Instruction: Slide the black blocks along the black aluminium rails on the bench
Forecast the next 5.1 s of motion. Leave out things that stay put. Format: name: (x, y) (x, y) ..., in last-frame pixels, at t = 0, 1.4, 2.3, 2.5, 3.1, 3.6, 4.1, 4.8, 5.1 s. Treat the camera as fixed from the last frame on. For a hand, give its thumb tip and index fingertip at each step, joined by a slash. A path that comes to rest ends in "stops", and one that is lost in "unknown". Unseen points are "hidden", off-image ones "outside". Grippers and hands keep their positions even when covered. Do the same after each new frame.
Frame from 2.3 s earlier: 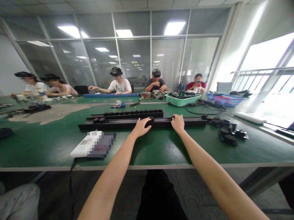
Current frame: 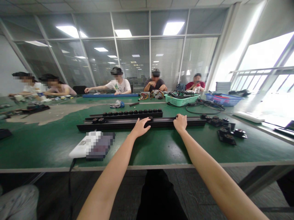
black slider block: (179, 117) (180, 117) (181, 117) (181, 118) (182, 117) (183, 117) stops
right hand: (177, 120)/(175, 117) (176, 118)/(178, 116) stops

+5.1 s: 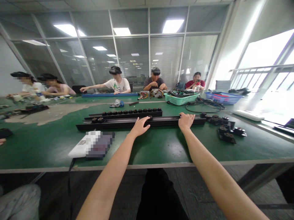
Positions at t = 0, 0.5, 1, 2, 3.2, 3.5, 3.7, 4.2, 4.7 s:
black slider block: (185, 116) (186, 116) (187, 116) (187, 116) (189, 116) (190, 116) (191, 116) stops
right hand: (182, 118)/(179, 115) (183, 118)/(180, 115) (184, 118)/(182, 115) (184, 118)/(183, 115) (185, 116)/(185, 116) (186, 116)/(185, 116) (186, 116)/(185, 116) (188, 117)/(185, 114) (186, 117)/(184, 118)

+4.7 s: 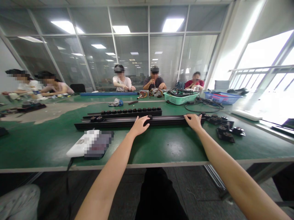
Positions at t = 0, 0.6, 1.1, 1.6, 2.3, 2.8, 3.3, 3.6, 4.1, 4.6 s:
black slider block: (192, 117) (194, 117) (195, 116) (197, 116) (198, 116) (199, 117) (200, 116) (201, 116) (202, 116) (203, 116)
right hand: (185, 116)/(184, 118) (188, 116)/(186, 118) (189, 115)/(188, 117) (191, 115)/(190, 117) (192, 115)/(191, 117) (194, 116)/(192, 118) (195, 116)/(195, 118) (196, 117)/(197, 118) (197, 117)/(198, 119) (198, 117)/(201, 119)

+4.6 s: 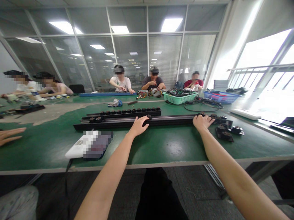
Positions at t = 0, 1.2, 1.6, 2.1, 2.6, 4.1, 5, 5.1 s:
right hand: (197, 117)/(200, 119) (201, 116)/(203, 117) (201, 115)/(206, 115) (199, 114)/(199, 115) (194, 113)/(196, 114) (146, 120)/(145, 114) (149, 119)/(147, 116) (149, 118)/(147, 116)

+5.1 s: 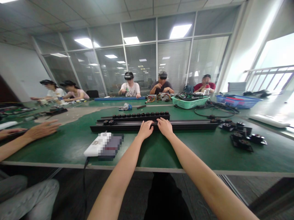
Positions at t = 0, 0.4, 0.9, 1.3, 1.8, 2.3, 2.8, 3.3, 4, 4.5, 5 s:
black slider block: (158, 123) (161, 123) (163, 122) (164, 121) (164, 121) (163, 121) (164, 122) stops
black slider block: (108, 122) (108, 122) (108, 122) (108, 122) (127, 122) (153, 121) stops
left hand: (152, 127)/(155, 123) (151, 126)/(153, 122) (140, 117)/(136, 117) (115, 120)/(109, 120) (133, 121)/(130, 122) (154, 119)/(152, 119) (156, 124)/(154, 118) (156, 125)/(155, 120) stops

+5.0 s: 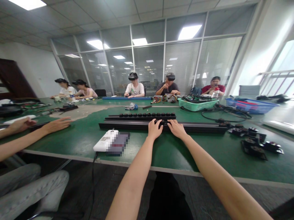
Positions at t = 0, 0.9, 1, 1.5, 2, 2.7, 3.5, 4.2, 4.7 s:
right hand: (168, 123)/(167, 120) (168, 123)/(169, 118) (169, 123)/(168, 119) (171, 123)/(169, 120) (173, 122)/(169, 120) (173, 123)/(170, 120) (174, 123)/(171, 120) stops

